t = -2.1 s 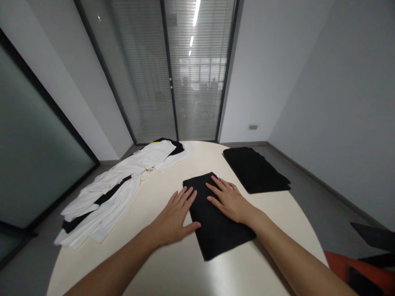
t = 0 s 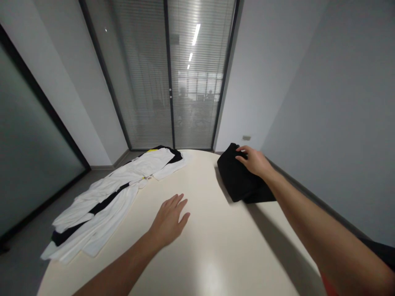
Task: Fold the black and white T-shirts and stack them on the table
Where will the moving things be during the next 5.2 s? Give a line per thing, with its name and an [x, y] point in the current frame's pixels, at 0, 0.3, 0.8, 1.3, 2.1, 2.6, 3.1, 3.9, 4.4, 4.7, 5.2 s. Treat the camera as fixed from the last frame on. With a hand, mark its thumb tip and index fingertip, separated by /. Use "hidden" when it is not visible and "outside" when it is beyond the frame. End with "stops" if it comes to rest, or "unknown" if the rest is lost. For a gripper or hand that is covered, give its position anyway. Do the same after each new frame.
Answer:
folded black T-shirt: [238, 173] [249, 175] [250, 176] [248, 176] [253, 176] stops
white T-shirt: [118, 179] [118, 179] [118, 179] [118, 179] [118, 179] [118, 178] [138, 191] [153, 200] [164, 208] [177, 209] [185, 217]
left hand: [187, 213]/[187, 201] [188, 213]/[188, 201] [187, 212]/[187, 201] [187, 213]/[187, 201] [145, 189]/[137, 181] [140, 185]/[132, 178] [163, 195]/[172, 184] [197, 232]/[206, 227] [174, 206]/[177, 198] [194, 225]/[202, 220] [184, 209]/[184, 210]
right hand: [237, 157]/[237, 151] [249, 160]/[250, 155] [252, 165]/[255, 156] [238, 168]/[243, 165] [215, 188]/[212, 185] [215, 188]/[212, 186] [215, 188]/[212, 186] [215, 188]/[212, 186] [215, 188]/[212, 185] [213, 187]/[209, 185] [198, 202]/[196, 200]

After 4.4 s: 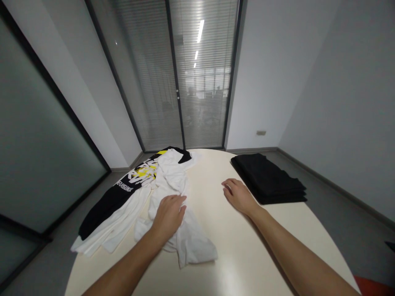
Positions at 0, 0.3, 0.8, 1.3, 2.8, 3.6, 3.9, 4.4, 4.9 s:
white T-shirt: [174, 209] [186, 209] [194, 217] [198, 216] [192, 214] [191, 208] [194, 208] [195, 205] [194, 202]
left hand: [184, 206]/[187, 199] [204, 227]/[212, 222] [193, 210]/[193, 211] [184, 207]/[180, 198] [180, 202]/[171, 181] [175, 199]/[170, 183] [182, 201]/[183, 198] [189, 218]/[192, 213] [183, 208]/[185, 211]
right hand: [226, 188]/[222, 186] [224, 187]/[220, 186] [208, 202]/[205, 201] [230, 191]/[222, 182] [222, 200]/[213, 195] [236, 187]/[231, 188] [226, 198]/[218, 198] [219, 218]/[215, 218] [227, 191]/[224, 187]

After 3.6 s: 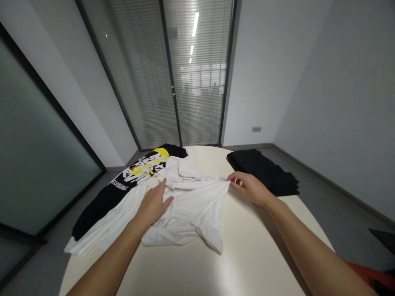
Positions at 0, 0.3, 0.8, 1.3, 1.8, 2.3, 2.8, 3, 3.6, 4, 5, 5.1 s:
white T-shirt: [186, 204] [188, 204] [189, 201] [189, 198] [189, 193] [189, 193] [193, 197] [199, 215] [198, 222] [198, 215] [199, 226] [198, 226]
left hand: [171, 196]/[166, 180] [178, 197]/[178, 194] [185, 214]/[188, 209] [179, 204]/[181, 207] [190, 225]/[194, 224] [189, 222]/[188, 216] [186, 230]/[183, 230] [195, 256]/[190, 257] outside/[207, 278] [212, 284]/[225, 252] [178, 206]/[183, 191] [178, 204]/[183, 191]
right hand: [231, 182]/[227, 183] [222, 193]/[214, 193] [214, 212]/[211, 213] [223, 186]/[219, 183] [225, 179]/[230, 180] [225, 175]/[228, 177] [234, 195]/[235, 198] [234, 200]/[239, 216] [224, 185]/[225, 188] [220, 185]/[220, 175] [202, 210]/[202, 193] [204, 208]/[202, 191]

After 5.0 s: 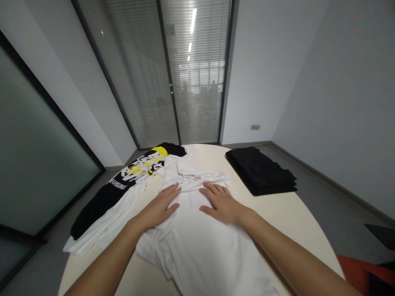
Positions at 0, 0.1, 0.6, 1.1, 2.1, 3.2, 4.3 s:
white T-shirt: [197, 224] [197, 223] [206, 219] [203, 220] [200, 216] [196, 218] [200, 219]
left hand: [177, 204]/[181, 189] [176, 203]/[181, 189] [184, 225]/[183, 213] [164, 218]/[172, 213] [172, 201]/[176, 195] [160, 207]/[171, 196] [161, 201]/[165, 198]
right hand: [201, 208]/[200, 191] [202, 206]/[201, 189] [216, 201]/[214, 184] [206, 213]/[204, 188] [201, 185]/[204, 188] [205, 195]/[204, 195] outside/[155, 295]

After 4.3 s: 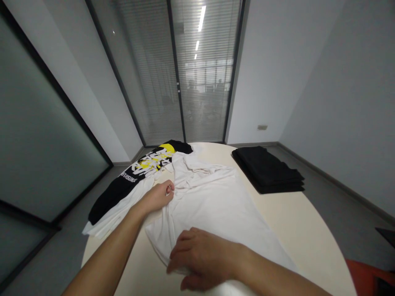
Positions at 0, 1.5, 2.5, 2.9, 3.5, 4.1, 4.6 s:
white T-shirt: [207, 212] [196, 219] [200, 213] [202, 222] [201, 227] [202, 222] [197, 222]
left hand: [170, 194]/[173, 191] [165, 194]/[169, 194] [195, 168]/[196, 168] [190, 174]/[190, 169] [180, 176]/[180, 175] [179, 171]/[179, 170] [154, 171]/[150, 166]
right hand: [183, 292]/[167, 275] [196, 212]/[194, 204] [216, 155]/[209, 162] [225, 162]/[216, 166] [216, 176]/[211, 176] [214, 178]/[211, 173] [221, 177]/[225, 168]

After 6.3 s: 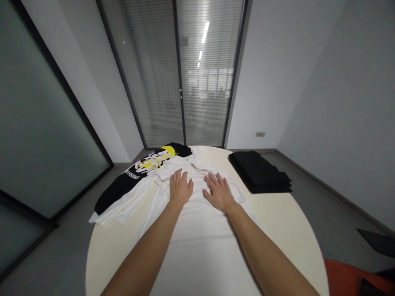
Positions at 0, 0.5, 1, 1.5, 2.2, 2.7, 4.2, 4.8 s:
white T-shirt: [200, 222] [200, 223] [197, 215] [197, 206] [200, 205] [201, 204] [188, 204] [190, 203]
left hand: [190, 180]/[188, 174] [192, 179]/[188, 174] [189, 177]/[185, 173] [188, 178]/[185, 172] [186, 176]/[182, 171] [184, 176]/[177, 168] [155, 161]/[148, 154] [165, 160]/[164, 153]
right hand: [204, 191]/[205, 178] [202, 197]/[200, 184] [198, 176]/[199, 170] [214, 158]/[214, 158] [228, 160]/[226, 157] [234, 155]/[236, 147] [199, 171]/[202, 164] [198, 172]/[203, 164]

